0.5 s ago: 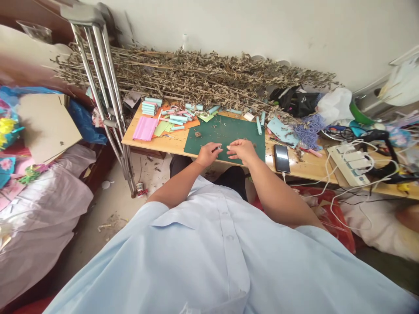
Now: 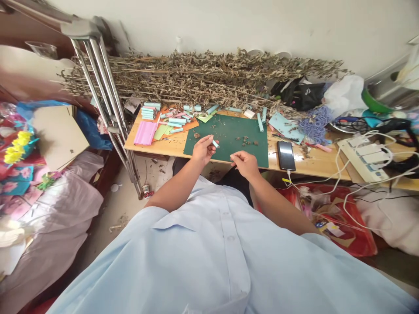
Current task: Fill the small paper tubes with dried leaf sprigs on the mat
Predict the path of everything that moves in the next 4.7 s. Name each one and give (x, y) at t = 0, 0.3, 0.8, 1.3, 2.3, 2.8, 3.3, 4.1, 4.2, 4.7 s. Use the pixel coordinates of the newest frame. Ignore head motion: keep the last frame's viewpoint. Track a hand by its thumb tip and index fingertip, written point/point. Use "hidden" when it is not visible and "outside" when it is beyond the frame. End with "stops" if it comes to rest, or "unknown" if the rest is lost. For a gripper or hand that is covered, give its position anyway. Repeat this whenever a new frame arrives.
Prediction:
light blue paper tube: (215, 144) (217, 146) (226, 154) (232, 153) (228, 168) (231, 165) stops
left hand: (215, 135)/(214, 138) (216, 138)/(216, 140) (230, 151)/(227, 146) (233, 157)/(232, 155) (237, 165)/(236, 162) stops
right hand: (230, 156)/(232, 158) (233, 150)/(235, 153) (228, 159)/(231, 141) (236, 157)/(233, 150) (236, 164)/(235, 155) (233, 165)/(237, 164) (233, 163)/(236, 163) (231, 161)/(236, 163) stops

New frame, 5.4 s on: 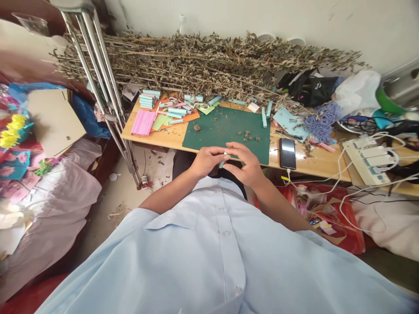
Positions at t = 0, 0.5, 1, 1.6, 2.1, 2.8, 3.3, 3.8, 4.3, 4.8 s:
light blue paper tube: (223, 161) (223, 161) (222, 160) (226, 158) (222, 164) (204, 159) (190, 154) (198, 158) (213, 154) (184, 126)
left hand: (231, 157)/(231, 154) (230, 157)/(232, 154) (229, 153)/(228, 154) (230, 158)/(231, 156) (226, 168)/(226, 164) (206, 159)/(212, 159) (193, 152)/(195, 153) (203, 156)/(202, 155) (221, 154)/(216, 155) (186, 126)/(186, 127)
right hand: (225, 165)/(224, 151) (224, 165)/(225, 151) (218, 173)/(230, 142) (223, 169)/(237, 141) (219, 173)/(229, 148) (203, 169)/(209, 141) (192, 164)/(187, 140) (200, 164)/(197, 143) (213, 161)/(215, 141) (232, 153)/(240, 138)

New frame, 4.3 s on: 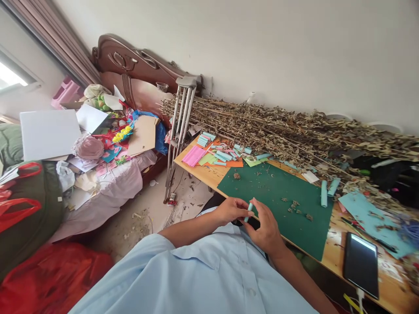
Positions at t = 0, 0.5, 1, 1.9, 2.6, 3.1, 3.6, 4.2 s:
light blue paper tube: (249, 211) (228, 169) (205, 135) (205, 134) hidden hidden hidden hidden
left hand: (257, 216)/(252, 213) (230, 170)/(230, 171) (201, 136)/(206, 134) (199, 136)/(206, 133) (267, 223)/(265, 222) (250, 196)/(269, 213) (217, 195)/(218, 196) (216, 175)/(216, 177)
right hand: (246, 218)/(255, 200) (271, 218)/(287, 207) (273, 218)/(284, 210) (274, 217)/(280, 210) (282, 216)/(279, 213) (247, 233)/(246, 216) (288, 252)/(282, 245) (305, 220)/(302, 223)

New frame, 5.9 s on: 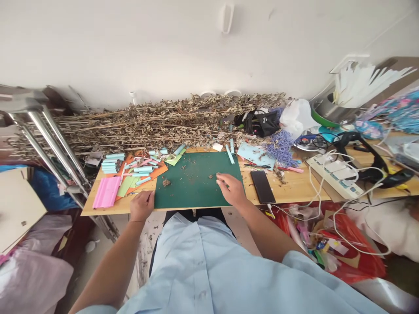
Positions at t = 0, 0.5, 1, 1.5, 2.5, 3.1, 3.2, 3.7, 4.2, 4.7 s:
right hand: (219, 181)/(214, 178) (191, 147)/(192, 140) (195, 128)/(197, 127) (207, 145)/(204, 145) (202, 145)/(201, 140) (202, 146)/(201, 144) (200, 146)/(198, 144) (202, 151)/(198, 146) (182, 152)/(176, 153) (183, 150)/(177, 146)

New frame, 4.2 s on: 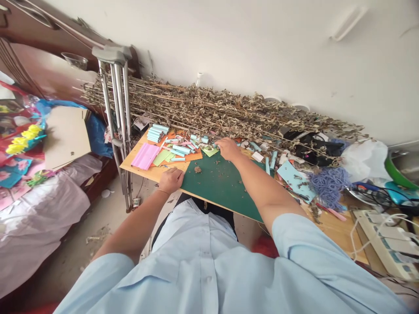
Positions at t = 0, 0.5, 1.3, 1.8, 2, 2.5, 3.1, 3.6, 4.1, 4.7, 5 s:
slim light blue paper tube: hidden hidden hidden hidden (212, 139) (219, 171) stops
pink and blue paper tube: hidden hidden hidden hidden hidden hidden hidden hidden (216, 134) (224, 169) (224, 169)
dried leaf sprig: hidden hidden hidden hidden hidden hidden hidden (205, 140) (212, 136) (213, 168) (213, 168)
right hand: (220, 145)/(213, 144) (220, 144)/(215, 138) (216, 144)/(211, 138) (216, 145)/(212, 142) (216, 139)/(213, 138) (226, 166)/(219, 166) (207, 140)/(203, 138) (210, 142)/(206, 140) (214, 138)/(212, 137) (229, 160)/(219, 156) (216, 139)/(211, 135)

